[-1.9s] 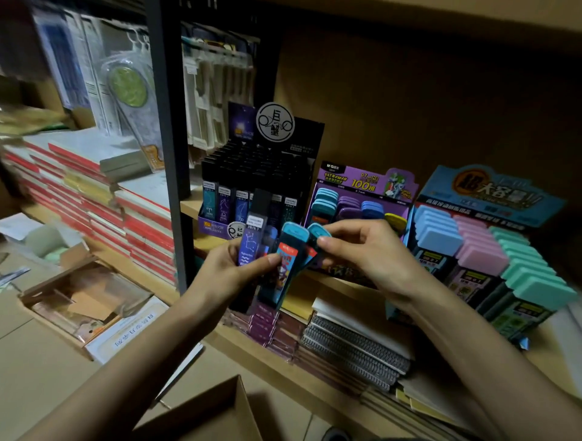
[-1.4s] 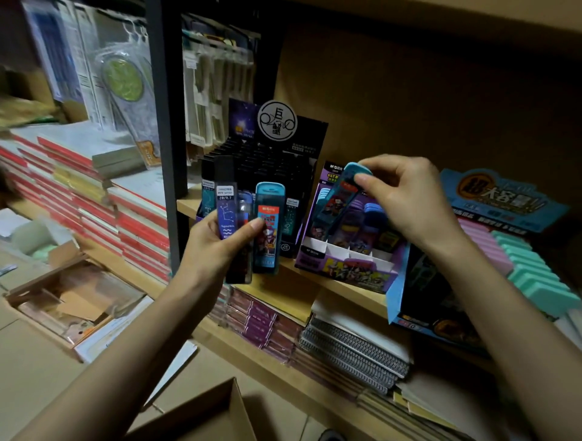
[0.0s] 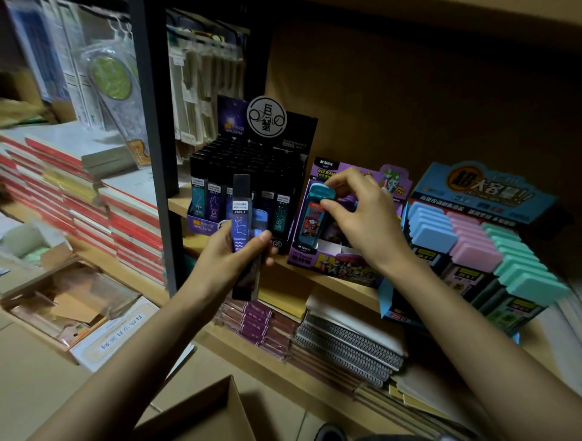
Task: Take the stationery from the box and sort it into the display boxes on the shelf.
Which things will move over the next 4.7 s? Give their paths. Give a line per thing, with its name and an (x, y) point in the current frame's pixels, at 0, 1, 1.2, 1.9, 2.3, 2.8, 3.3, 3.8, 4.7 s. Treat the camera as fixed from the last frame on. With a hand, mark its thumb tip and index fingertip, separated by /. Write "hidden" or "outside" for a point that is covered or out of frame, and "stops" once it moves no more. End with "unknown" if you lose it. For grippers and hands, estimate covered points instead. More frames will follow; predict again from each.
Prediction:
teal cartoon lead case: (313, 218) (308, 230) stops
blue cartoon lead case: (258, 238) (339, 243) (377, 219) (360, 228) hidden hidden hidden hidden (361, 233)
black-capped purple lead tube: (241, 232) (258, 243) (263, 243) (276, 241) (275, 203) (260, 206) (264, 204) (261, 215) (262, 217)
left hand: (267, 235)/(267, 233) (281, 259)/(285, 255) (284, 259)/(280, 260) (279, 245)/(285, 255) (258, 226)/(254, 208) (217, 231)/(194, 203) (215, 231)/(192, 202) (204, 238)/(183, 204) outside
right hand: (321, 200)/(325, 186) (353, 224)/(360, 216) (393, 199)/(400, 190) (349, 210)/(358, 191) (288, 173)/(289, 162) (262, 176)/(263, 167) (266, 173)/(269, 159) (258, 189)/(265, 174) outside/(214, 422)

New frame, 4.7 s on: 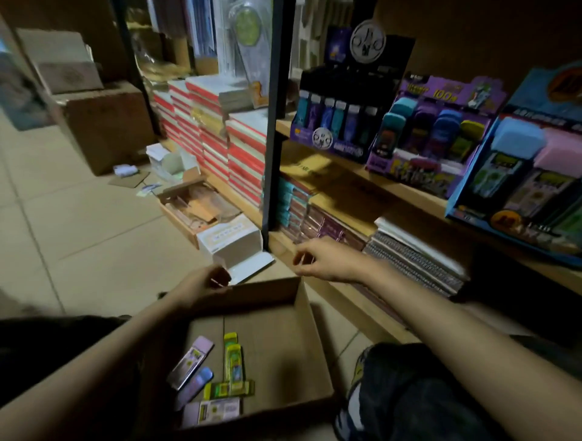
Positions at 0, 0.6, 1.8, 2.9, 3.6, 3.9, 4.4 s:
yellow cartoon lead case: (235, 366) (235, 366) (240, 387) (231, 408) (270, 314) (280, 298) (357, 221)
yellow cartoon lead case: (230, 347) (230, 347) (225, 389) (216, 411) (258, 297) (268, 282) (335, 211)
yellow cartoon lead case: (228, 389) (228, 389) (218, 393) (209, 410) (242, 322) (260, 277) (317, 193)
pink lead case: (212, 412) (212, 412) (212, 412) (210, 417) (246, 305) (255, 280) (309, 192)
pink lead case: (190, 362) (191, 356) (199, 369) (184, 356) (232, 295) hidden hidden
left hand: (230, 289)/(227, 281) (202, 384)/(187, 356) (201, 375)/(195, 368) (188, 361)/(187, 357) (248, 290)/(262, 294) (274, 275)/(280, 279) (333, 194)/(338, 196)
right hand: (293, 269)/(293, 263) (239, 365)/(247, 359) (238, 393)/(239, 379) (223, 418)/(223, 401) (260, 304)/(262, 297) (270, 284)/(270, 281) (345, 197)/(337, 199)

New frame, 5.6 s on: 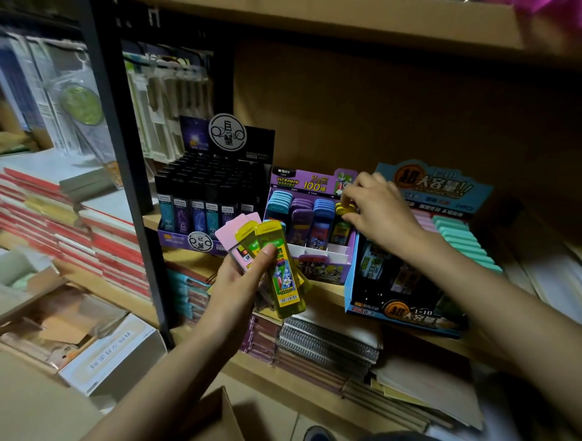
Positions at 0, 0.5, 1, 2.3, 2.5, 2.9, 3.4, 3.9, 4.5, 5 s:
yellow cartoon lead case: (342, 225) (345, 214) hidden hidden hidden hidden hidden hidden hidden hidden
yellow cartoon lead case: (280, 268) (281, 273) (295, 264) (341, 225) hidden hidden hidden hidden hidden hidden
yellow cartoon lead case: (262, 256) (258, 255) (269, 256) (267, 261) (268, 263) (290, 260) (353, 198) (342, 217) (343, 232) (343, 232)
pink lead case: (251, 247) (245, 251) (253, 251) (241, 245) (241, 249) (261, 259) (266, 262) (271, 265) (290, 274) (368, 270)
left hand: (270, 250)/(275, 248) (271, 252)/(277, 240) (267, 241)/(284, 235) (252, 236)/(267, 229) (253, 233)/(269, 229) (263, 244)/(276, 231) (261, 249)/(274, 247) (265, 251)/(277, 247) (289, 264)/(298, 257) (327, 285)/(332, 273)
right hand: (340, 211)/(343, 195) (272, 231)/(271, 232) (297, 223)/(295, 223) (341, 204)/(342, 194) (276, 230)/(279, 223) (280, 249)/(277, 229) (357, 185)/(360, 175) (342, 210)/(347, 188) (324, 209)/(328, 207) (384, 250)/(389, 240)

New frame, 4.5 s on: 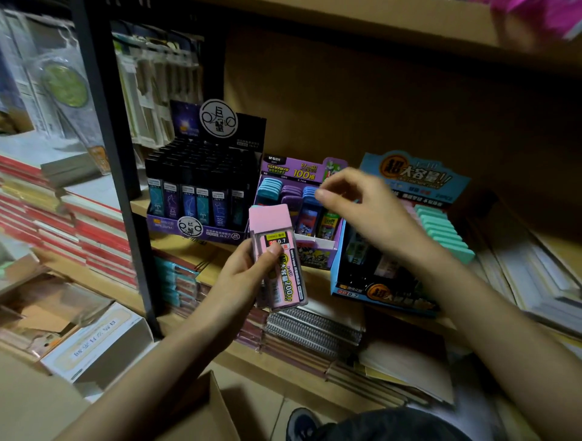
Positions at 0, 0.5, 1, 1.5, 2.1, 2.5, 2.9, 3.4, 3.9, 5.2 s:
pink lead case: (279, 256) (353, 253) (399, 244) (401, 248) (398, 258) (408, 269) hidden hidden hidden hidden
pink lead case: hidden (308, 275) (313, 270) (310, 269) (315, 276) (363, 283) (399, 272) (423, 249) (410, 259) (406, 260)
blue cartoon lead case: hidden hidden hidden hidden hidden hidden (382, 273) (342, 291) (335, 293) (320, 260)
left hand: (278, 247)/(287, 241) (314, 267)/(319, 257) (315, 262)/(324, 257) (313, 261)/(323, 254) (319, 266)/(327, 259) (371, 275)/(371, 265) (381, 268)/(386, 272) (335, 277)/(344, 282) (329, 280)/(339, 284) (318, 254)/(330, 247)
right hand: (313, 194)/(317, 192) (369, 234)/(373, 225) (409, 232)/(414, 213) (415, 239)/(420, 219) (411, 251)/(424, 231) (384, 241)/(386, 235) (403, 239)/(412, 232) (424, 229)/(427, 217) (410, 241)/(411, 225) (320, 230)/(325, 220)

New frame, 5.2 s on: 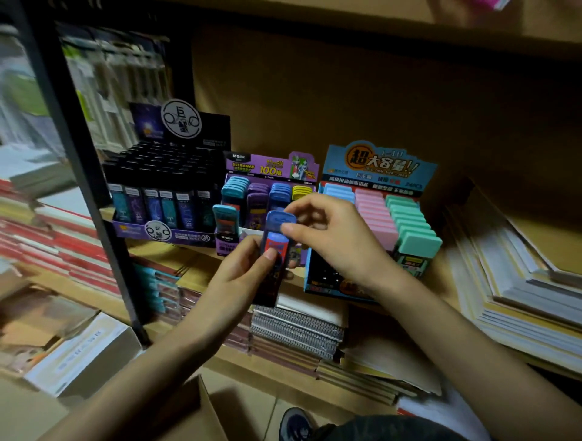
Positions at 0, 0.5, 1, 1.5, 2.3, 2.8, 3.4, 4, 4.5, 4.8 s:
teal cartoon lead case: (226, 226) (226, 226) (229, 219) (232, 219) (215, 211) (200, 199) stops
blue cartoon lead case: (272, 257) (279, 199) (277, 215) hidden hidden (273, 208) stops
left hand: (277, 250)/(291, 243) (223, 230)/(228, 209) (227, 234)/(229, 199) (192, 234)/(173, 218) (187, 240)/(171, 220) (235, 237)/(235, 207) (232, 251)/(229, 231) (235, 239)/(229, 228) (227, 244)/(226, 225) (210, 236)/(205, 205)
right hand: (280, 227)/(282, 216) (287, 178)/(286, 172) (277, 202)/(279, 180) (226, 200)/(231, 172) (230, 198)/(238, 163) (249, 235)/(244, 208) (244, 247)/(244, 217) (246, 239)/(260, 208) (244, 233)/(263, 210) (242, 235)/(262, 210)

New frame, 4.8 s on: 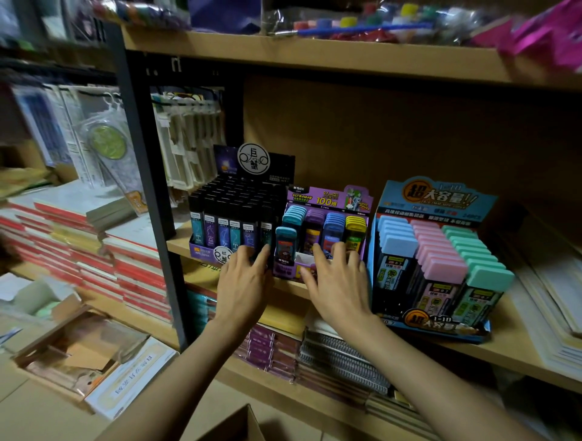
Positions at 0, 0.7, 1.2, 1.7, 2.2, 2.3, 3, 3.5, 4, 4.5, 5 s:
left hand: (272, 266)/(265, 237) (260, 279)/(264, 254) (256, 249)/(242, 246) (256, 251)/(236, 237) (363, 285)/(354, 272) (399, 293)/(381, 280) (341, 264)/(323, 240) (306, 245)/(293, 215) (325, 240)/(317, 214) (429, 261)/(420, 236) (399, 218)/(387, 206)
right hand: (303, 266)/(319, 241) (285, 256)/(288, 226) (287, 237)/(301, 242) (295, 236)/(300, 242) (472, 276)/(511, 262) (469, 276)/(527, 262) (457, 274)/(484, 256) (453, 271)/(477, 248) (473, 253)/(490, 235) (471, 236)/(468, 226) (461, 234)/(457, 225)

